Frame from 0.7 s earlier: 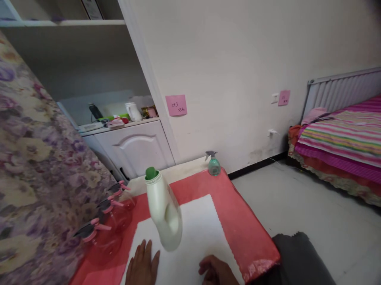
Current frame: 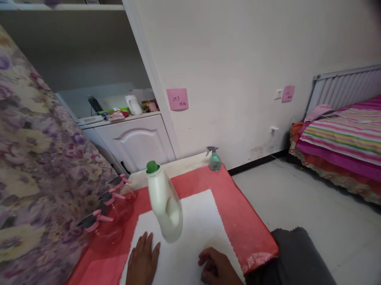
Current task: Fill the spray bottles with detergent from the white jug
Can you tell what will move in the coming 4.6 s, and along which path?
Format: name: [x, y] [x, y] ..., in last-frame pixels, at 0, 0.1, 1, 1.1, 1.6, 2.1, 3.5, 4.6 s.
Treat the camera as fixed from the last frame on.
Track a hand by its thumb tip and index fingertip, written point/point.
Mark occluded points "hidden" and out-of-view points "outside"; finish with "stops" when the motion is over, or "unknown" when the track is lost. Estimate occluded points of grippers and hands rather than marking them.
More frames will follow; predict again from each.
left hand: [156, 247]/[151, 236] [155, 246]/[152, 237] [147, 284]/[150, 267] [147, 284]/[151, 268] outside/[151, 270] outside/[154, 275] [157, 250]/[155, 238] outside
right hand: [206, 280]/[199, 263] [206, 278]/[199, 262] [206, 279]/[203, 266] [206, 279]/[203, 267] [206, 280]/[204, 268] [206, 280]/[203, 268] [206, 284]/[201, 271] outside/[201, 273]

